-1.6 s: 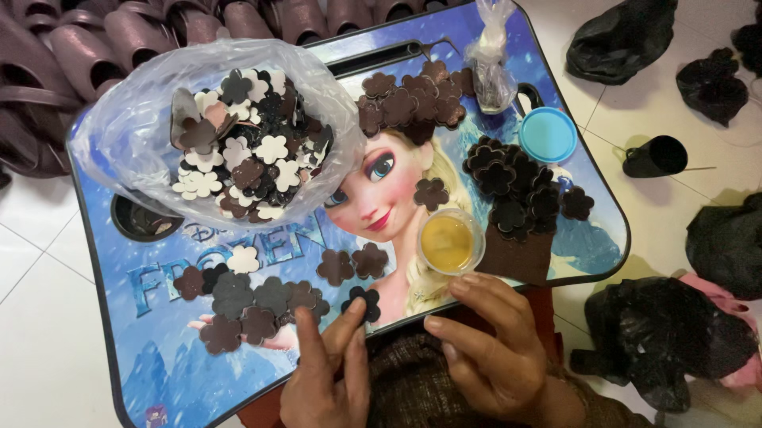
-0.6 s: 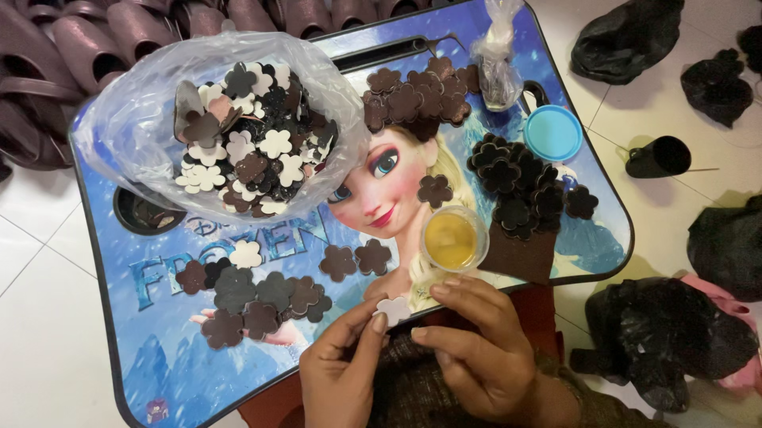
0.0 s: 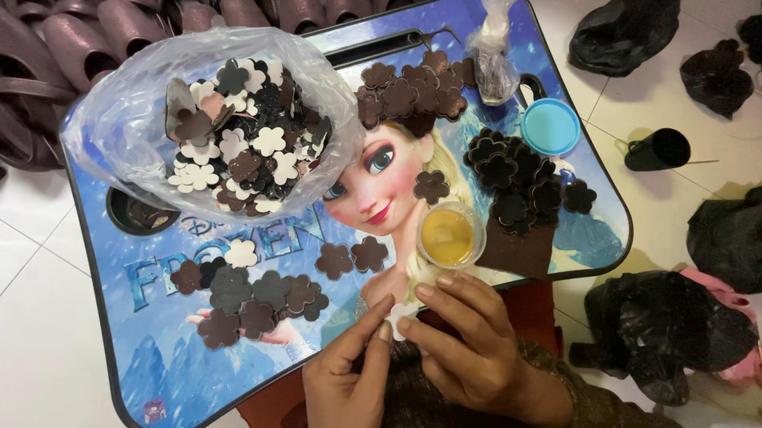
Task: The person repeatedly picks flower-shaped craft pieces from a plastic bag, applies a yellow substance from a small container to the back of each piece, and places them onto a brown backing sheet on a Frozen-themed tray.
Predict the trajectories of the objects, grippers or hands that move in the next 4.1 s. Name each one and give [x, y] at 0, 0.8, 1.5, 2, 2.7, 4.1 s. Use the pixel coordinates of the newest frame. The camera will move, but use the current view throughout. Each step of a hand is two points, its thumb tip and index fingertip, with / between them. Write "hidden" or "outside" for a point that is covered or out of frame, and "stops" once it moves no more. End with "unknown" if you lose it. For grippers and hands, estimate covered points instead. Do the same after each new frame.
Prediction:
black flower cutout with white back: [402, 320] [409, 339] [429, 309] [424, 309] [429, 327] [405, 325]
brown flower cutout: [335, 260] [335, 260] [335, 260] [336, 262] [397, 318] [402, 328]
left hand: [386, 331]/[386, 300] [390, 334]/[366, 283] [316, 269]/[296, 253] [327, 269]/[314, 265] [360, 310]/[371, 276] [395, 330]/[372, 277]
right hand: [425, 339]/[409, 319] [436, 337]/[439, 324] [450, 319]/[473, 279] [446, 315]/[466, 279] [445, 324]/[448, 251] [418, 323]/[418, 251]

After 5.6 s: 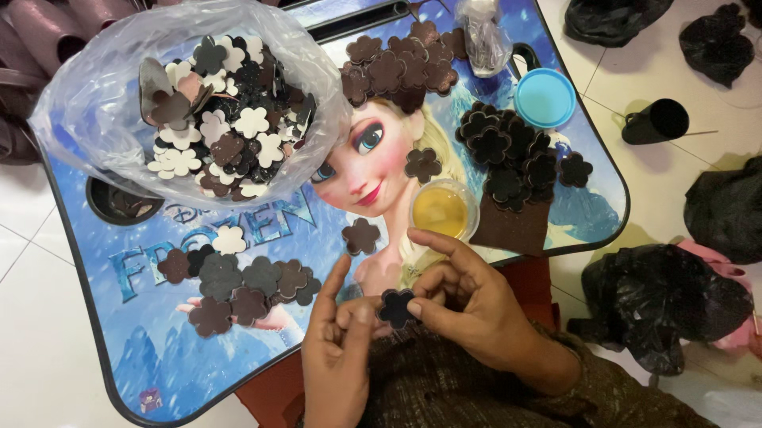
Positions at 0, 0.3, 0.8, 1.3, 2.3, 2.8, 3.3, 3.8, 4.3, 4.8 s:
black flower cutout with white back: [398, 309] [397, 305] [404, 312] [493, 240] [516, 175] stops
dark gray flower cutout: [262, 275] [262, 275] [262, 275] [262, 275] [262, 275] [278, 276] [272, 279] [289, 272] [305, 265] [320, 258]
left hand: [365, 307]/[341, 264] [393, 322]/[347, 267] [411, 321]/[358, 256] [353, 304]/[338, 273] [301, 311]/[264, 284] [295, 289]/[276, 266] [274, 287]/[272, 269] [274, 270]/[284, 269] [285, 273]/[296, 276] [330, 271]/[319, 260]
right hand: [414, 312]/[414, 236] [415, 312]/[417, 235] [419, 318]/[424, 239] [508, 241]/[541, 171] [534, 181]/[605, 138] [531, 181]/[598, 140] [529, 181]/[599, 142] [528, 181]/[596, 143] [526, 184]/[582, 145] [527, 183]/[581, 144]

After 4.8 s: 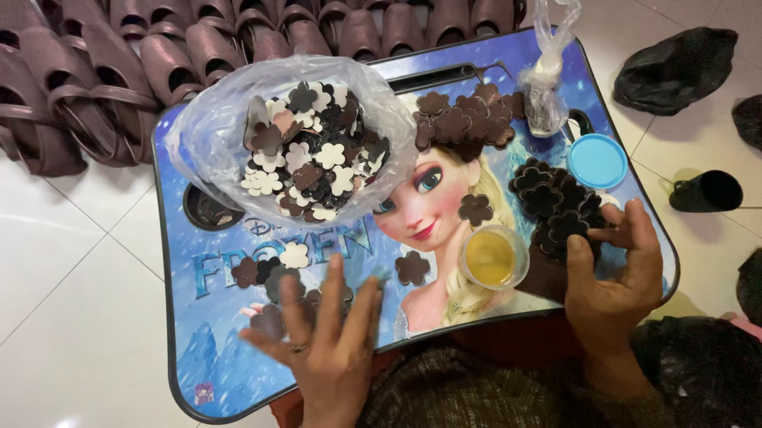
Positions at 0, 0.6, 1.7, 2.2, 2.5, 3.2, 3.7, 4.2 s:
left hand: [378, 296]/[370, 285] [296, 191]/[296, 177] [336, 173]/[324, 178] [338, 182]/[328, 157] [335, 164]/[333, 161] [292, 165]/[292, 148] [326, 133]/[311, 108] [277, 138]/[266, 115]

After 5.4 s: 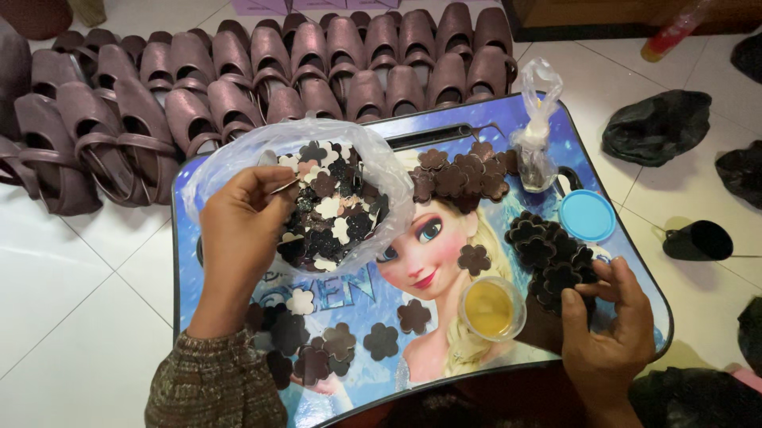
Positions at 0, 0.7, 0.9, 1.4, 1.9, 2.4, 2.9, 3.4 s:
flower cutout with white back: [283, 185] [286, 213] [296, 225] [402, 331] [434, 369] [436, 377] [426, 377] outside
left hand: [291, 186]/[290, 177] [303, 202]/[298, 198] [309, 220]/[304, 216] [380, 333]/[393, 312] [418, 380]/[403, 328] [416, 387]/[393, 325] [403, 383]/[384, 328] [411, 399]/[403, 361]
right hand: [570, 292]/[620, 260] [569, 289]/[618, 259] [571, 296]/[617, 266] [534, 357]/[544, 334] [476, 402]/[455, 384] [463, 399]/[446, 379] [508, 401]/[501, 391] outside/[464, 422]

